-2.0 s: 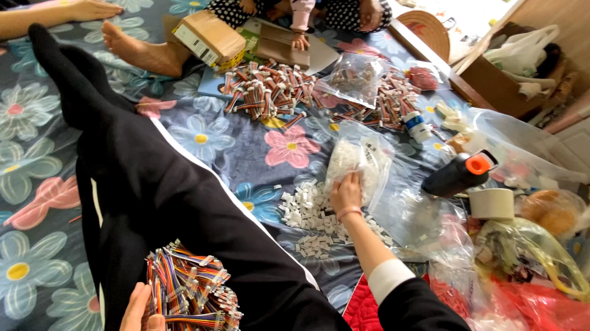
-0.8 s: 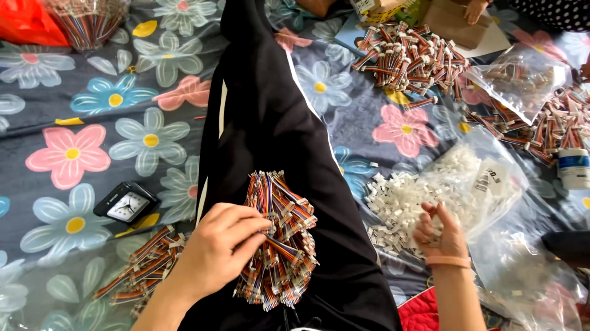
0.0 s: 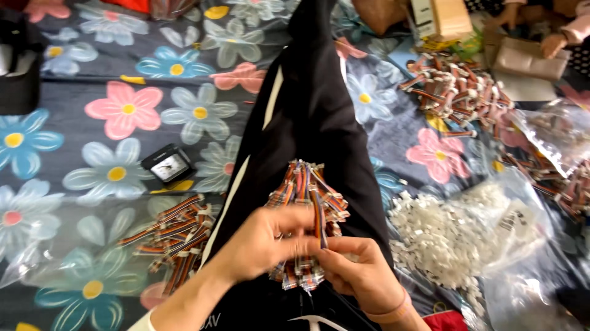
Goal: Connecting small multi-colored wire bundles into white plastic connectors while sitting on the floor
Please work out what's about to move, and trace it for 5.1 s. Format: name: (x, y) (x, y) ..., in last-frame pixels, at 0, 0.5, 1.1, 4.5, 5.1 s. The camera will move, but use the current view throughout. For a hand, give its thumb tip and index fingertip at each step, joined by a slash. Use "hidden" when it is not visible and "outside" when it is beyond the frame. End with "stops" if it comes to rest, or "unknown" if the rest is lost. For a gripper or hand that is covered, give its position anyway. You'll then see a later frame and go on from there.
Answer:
handful of white plastic connectors: hidden hidden hidden (396, 290) (405, 276)
multi-colored wire bundle: (319, 219) (316, 224) (340, 236) (355, 263) (329, 247)
left hand: (318, 248)/(327, 236) (311, 205)/(326, 203) (346, 251)/(345, 262) (350, 269)/(344, 288) (360, 251)/(356, 264)
right hand: (322, 253)/(311, 256) (323, 254)/(314, 262) (351, 226)/(341, 229) (374, 262)/(364, 254) (380, 254)/(370, 244)

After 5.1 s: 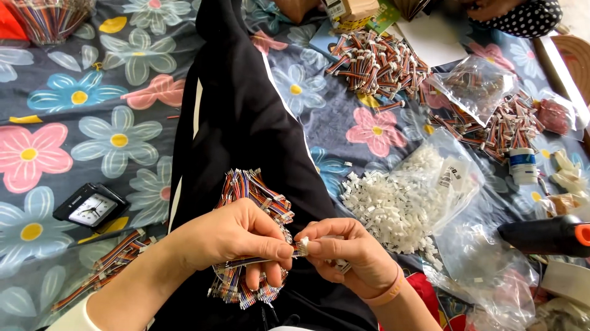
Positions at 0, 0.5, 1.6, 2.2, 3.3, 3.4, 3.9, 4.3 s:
handful of white plastic connectors: (340, 265) (335, 259) (320, 245) (326, 256) (321, 260) (320, 258) (317, 261) hidden
multi-colored wire bundle: (258, 258) (280, 248) (281, 237) (282, 228) (270, 231) (276, 234) (266, 228) hidden
small white plastic connector: (303, 246) (298, 244) (290, 236) (299, 228) (291, 231) (290, 235) (274, 231) hidden
left hand: (285, 256)/(285, 270) (282, 253)/(281, 264) (277, 246)/(264, 266) (280, 236)/(277, 229) (276, 234)/(275, 219) (278, 237)/(272, 237) (253, 233)/(255, 233) (167, 238)/(163, 224)
right hand: (314, 249)/(303, 241) (309, 245)/(302, 240) (295, 244)/(291, 240) (307, 231)/(301, 226) (298, 236)/(292, 231) (298, 238)/(291, 231) (298, 230)/(288, 228) (274, 210)/(274, 212)

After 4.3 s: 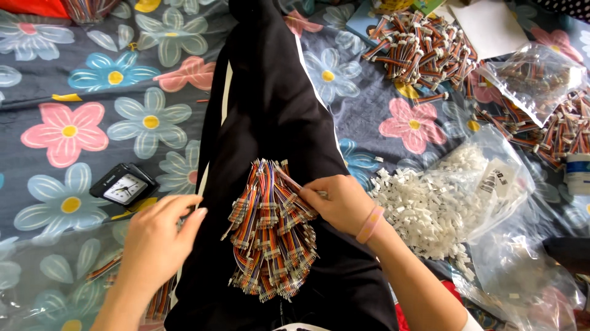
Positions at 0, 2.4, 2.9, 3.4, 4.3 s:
multi-colored wire bundle: (289, 179) hidden hidden (320, 235) (320, 232)
small white plastic connector: hidden hidden hidden (327, 231) (347, 227)

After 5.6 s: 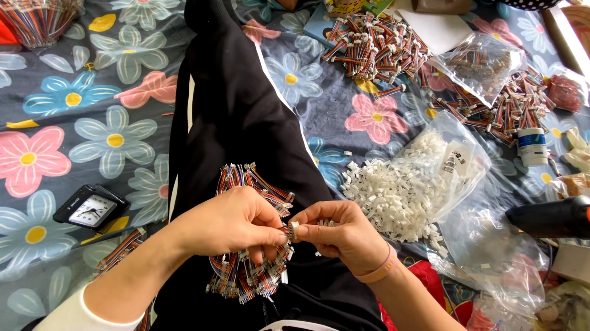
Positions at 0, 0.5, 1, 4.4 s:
handful of white plastic connectors: (325, 226) (321, 229) (325, 226) (324, 243)
left hand: (279, 244)/(277, 254) (275, 240)/(269, 252) (275, 232)/(273, 246) (288, 239)/(298, 236)
right hand: (302, 231)/(296, 229) (292, 234)/(288, 230) (300, 228)/(295, 221) (310, 218)/(307, 217)

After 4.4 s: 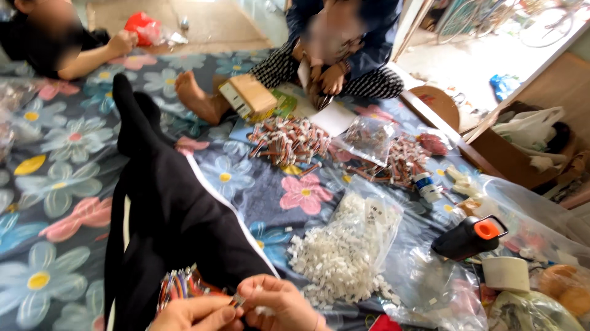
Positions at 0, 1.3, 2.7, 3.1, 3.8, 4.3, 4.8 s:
handful of white plastic connectors: (265, 311) (265, 308) (271, 285) (270, 286) (265, 290) (265, 292) (262, 298)
multi-colored wire bundle: (230, 305) (229, 312) (197, 325) (197, 325) (222, 310) (224, 317) (224, 320)
small white plastic connector: (240, 299) (236, 300) (242, 301) (241, 301) (238, 305) (239, 312) (237, 314)
left hand: (230, 318)/(241, 312) (228, 324)/outside (222, 315)/(226, 326) (220, 315)/(223, 329) (220, 318)/(223, 330) (221, 323)/outside (221, 327)/outside
right hand: (248, 290)/(245, 290) (245, 292)/(238, 296) (252, 298)/(241, 296) (250, 299)/(241, 297) (246, 301)/(238, 300) (245, 309)/(239, 309) (245, 311)/(239, 310)

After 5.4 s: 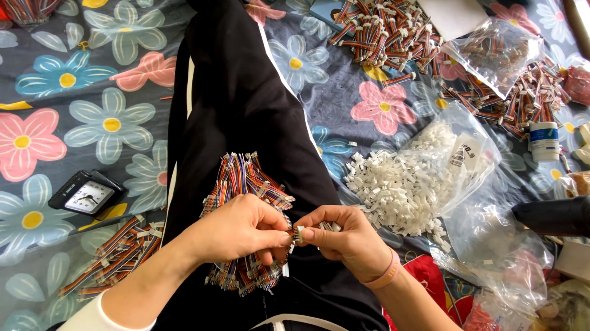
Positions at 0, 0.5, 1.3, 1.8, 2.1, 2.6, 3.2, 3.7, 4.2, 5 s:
handful of white plastic connectors: (329, 227) (323, 229) (321, 225) (315, 226) (321, 199) hidden hidden hidden (318, 242) (319, 259)
multi-colored wire bundle: (288, 236) (284, 232) (285, 223) (278, 222) (150, 231) hidden hidden hidden hidden hidden
multi-colored wire bundle: hidden hidden hidden hidden hidden (275, 203) (283, 191) (274, 238) (284, 220) (278, 247)
small white plastic connector: (300, 234) (293, 230) (295, 221) (287, 220) (158, 221) hidden hidden hidden hidden hidden
left hand: (283, 243)/(285, 254) (280, 240)/(279, 253) (283, 230)/(273, 249) (274, 229)/(265, 249) (146, 231)/(147, 251) (257, 211)/(270, 216) (290, 229)/(303, 220) (281, 224)/(298, 224) (284, 226)/(295, 226) (279, 244)/(288, 253)
right hand: (307, 234)/(302, 232) (299, 233)/(294, 229) (297, 227)/(293, 222) (292, 229)/(286, 222) (296, 198)/(291, 193) (301, 210)/(309, 224) (295, 234)/(301, 258) (316, 210)/(301, 214) (306, 194)/(285, 205) (299, 236)/(284, 220)

